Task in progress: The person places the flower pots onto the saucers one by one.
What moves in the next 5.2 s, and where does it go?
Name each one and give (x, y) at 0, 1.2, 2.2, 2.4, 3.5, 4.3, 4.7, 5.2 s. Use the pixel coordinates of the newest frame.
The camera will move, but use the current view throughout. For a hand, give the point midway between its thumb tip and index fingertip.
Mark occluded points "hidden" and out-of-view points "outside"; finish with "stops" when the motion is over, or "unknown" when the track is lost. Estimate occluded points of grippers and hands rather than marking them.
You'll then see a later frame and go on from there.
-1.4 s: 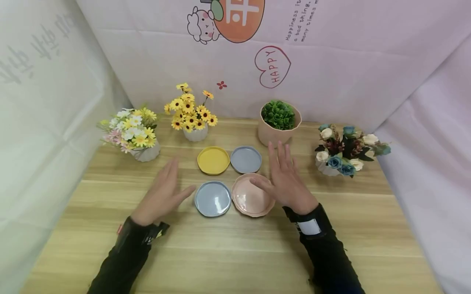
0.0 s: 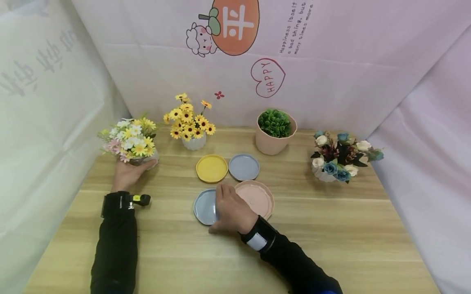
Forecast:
white pot of yellow, white and pink daisies: (136, 143) (135, 143) (144, 145) (145, 147) (171, 158) (199, 170) (205, 175) (205, 176)
glossy blue-grey saucer: (211, 207) (209, 205) (208, 203) (207, 202) (207, 200) stops
left hand: (147, 149) (147, 148) (155, 149) (158, 150) (179, 165) (199, 178) (203, 182) (204, 183)
right hand: (217, 209) (219, 209) (217, 206) (217, 205) (217, 202) (216, 194) (213, 190) (207, 190)

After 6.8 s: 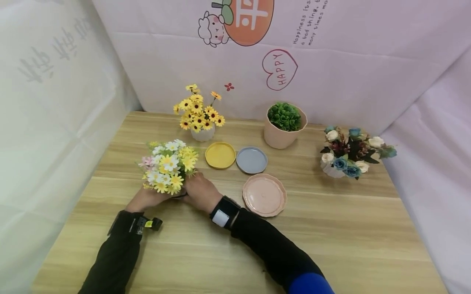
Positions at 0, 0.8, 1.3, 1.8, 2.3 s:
white pot of yellow, white and pink daisies: (169, 167) (145, 158) (140, 150) stops
glossy blue-grey saucer: (175, 189) (155, 179) (150, 172) (151, 169) (152, 165)
left hand: (179, 178) (158, 168) (155, 161) (151, 161) (167, 178)
right hand: (186, 192) (166, 178) (161, 169) (165, 167) (213, 154)

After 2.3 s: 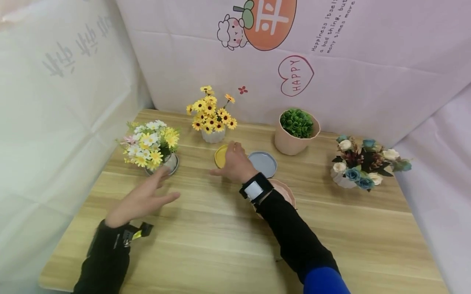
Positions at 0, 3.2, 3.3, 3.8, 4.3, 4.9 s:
white pot of small sunflowers: (211, 118) hidden (213, 126) (215, 134) (219, 144) (225, 148)
yellow saucer: (229, 158) (260, 179) (260, 178) (260, 178) (259, 178) (255, 179)
right hand: (224, 156) (262, 182) (262, 182) (262, 182) (262, 180) (265, 180)

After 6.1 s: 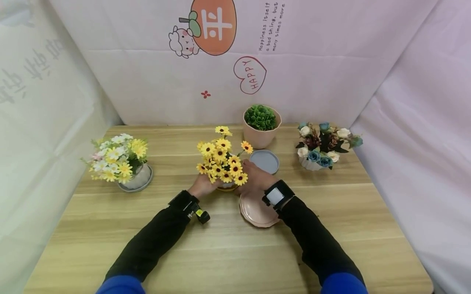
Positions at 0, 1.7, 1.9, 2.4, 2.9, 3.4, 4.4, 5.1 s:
white pot of small sunflowers: (223, 163) (219, 162) (216, 160) (205, 156) (195, 151) (185, 145) (170, 134) (165, 131)
yellow saucer: (227, 180) hidden hidden hidden hidden hidden hidden (174, 150)
left hand: (226, 171) (229, 173) (224, 172) (217, 165) (209, 160) (201, 152) (184, 144) (178, 144)
right hand: (238, 178) (226, 173) unknown

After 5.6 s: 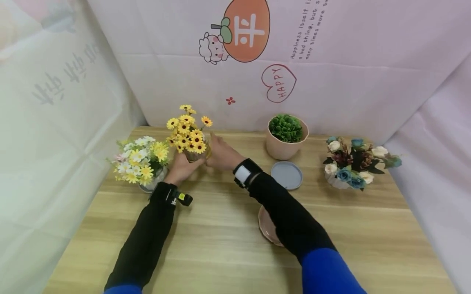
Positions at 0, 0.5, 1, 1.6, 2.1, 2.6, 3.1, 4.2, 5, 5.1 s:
pink pot with green plant: (286, 136) (286, 136) (286, 136) (287, 135) (287, 135) (287, 135) (287, 136) (275, 148) (265, 160) (265, 161)
large pink saucer: (280, 225) (280, 225) (283, 221) (283, 220) (265, 212) (240, 199) (231, 196) stops
left hand: (204, 150) (230, 183) (277, 212) (281, 219) (266, 212) (239, 199) (230, 198) stops
right hand: (213, 146) (264, 139) (284, 147) (285, 145) (284, 146) (284, 147) (283, 146) (275, 161) (266, 175) (265, 178)

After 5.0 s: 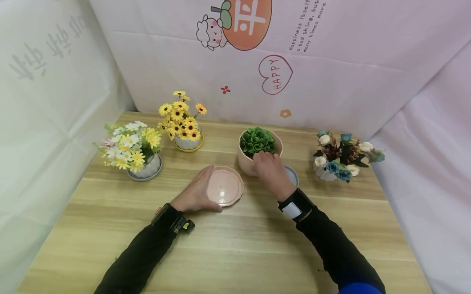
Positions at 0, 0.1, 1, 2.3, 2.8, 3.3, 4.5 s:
pink pot with green plant: (259, 151) (258, 153) (249, 156) (225, 172) (225, 173) (226, 172) (228, 152)
large pink saucer: (223, 186) (223, 186) (223, 186) (221, 192) (222, 193) hidden (227, 172)
left hand: (222, 186) (222, 186) (223, 187) (223, 184) (220, 178) (222, 178) (223, 156)
right hand: (259, 167) (259, 169) (252, 172) (234, 191) (243, 180) (237, 177) (243, 157)

